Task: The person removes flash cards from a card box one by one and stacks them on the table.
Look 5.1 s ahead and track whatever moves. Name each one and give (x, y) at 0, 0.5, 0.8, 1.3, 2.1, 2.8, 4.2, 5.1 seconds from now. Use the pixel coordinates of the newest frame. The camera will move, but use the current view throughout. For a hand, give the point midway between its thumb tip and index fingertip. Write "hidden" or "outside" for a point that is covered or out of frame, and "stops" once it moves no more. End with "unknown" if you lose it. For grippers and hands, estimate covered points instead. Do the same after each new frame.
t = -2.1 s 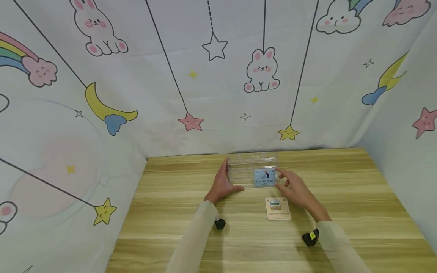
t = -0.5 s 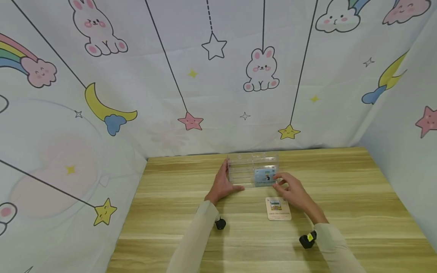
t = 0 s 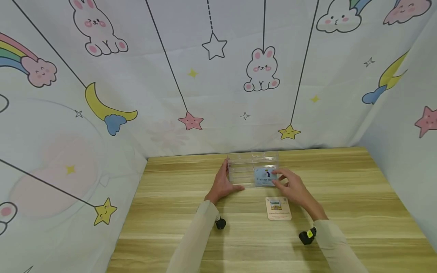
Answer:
blue fisherman flash card: (266, 177) (271, 178) (275, 180) (278, 189) (278, 205) (277, 208) stops
right hand: (267, 177) (271, 175) (274, 177) (277, 183) (277, 199) (277, 202) (276, 199) (269, 176)

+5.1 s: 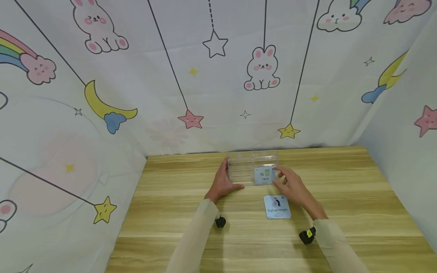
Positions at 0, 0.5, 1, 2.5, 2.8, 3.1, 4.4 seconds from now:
blue tea flash card: (265, 175) (265, 175) (265, 176) (273, 178) (277, 184) (279, 189) (276, 206)
right hand: (269, 174) (269, 174) (269, 174) (270, 174) (273, 177) (275, 183) (272, 200)

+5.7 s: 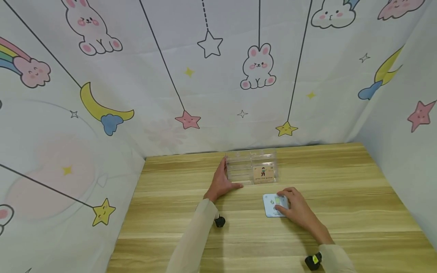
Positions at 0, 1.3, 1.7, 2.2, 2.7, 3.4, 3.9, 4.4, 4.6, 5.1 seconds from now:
orange play-the-guitar flash card: (264, 174) (264, 174) (264, 172) (263, 172) (264, 174) (265, 174) (272, 177) (276, 190) (277, 195) (276, 202)
right hand: (271, 199) (267, 171) (267, 172) (268, 173) (266, 176) (264, 173) (269, 174) (274, 185) (274, 189) (273, 196)

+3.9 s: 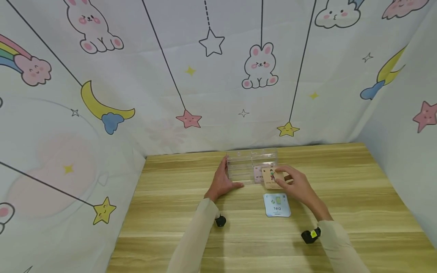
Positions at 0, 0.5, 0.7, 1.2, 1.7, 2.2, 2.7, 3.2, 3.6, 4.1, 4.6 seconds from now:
orange play-the-guitar flash card: (273, 177) (278, 190) (278, 196) (277, 202) stops
right hand: (270, 174) (275, 185) (275, 189) (274, 196) (274, 197) (273, 197) (273, 198) (273, 196) (272, 190) (270, 178) (267, 173)

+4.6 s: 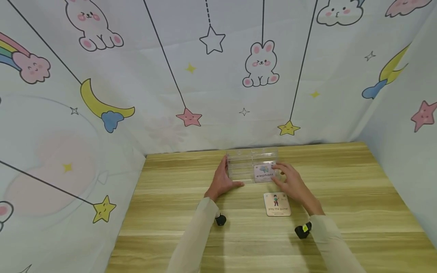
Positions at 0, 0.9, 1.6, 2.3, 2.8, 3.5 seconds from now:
pink elephant flash card: (265, 172) (268, 172) (276, 179) (279, 195) (277, 202) (277, 203)
right hand: (267, 172) (266, 170) (274, 175) (276, 189) (275, 196) (274, 198)

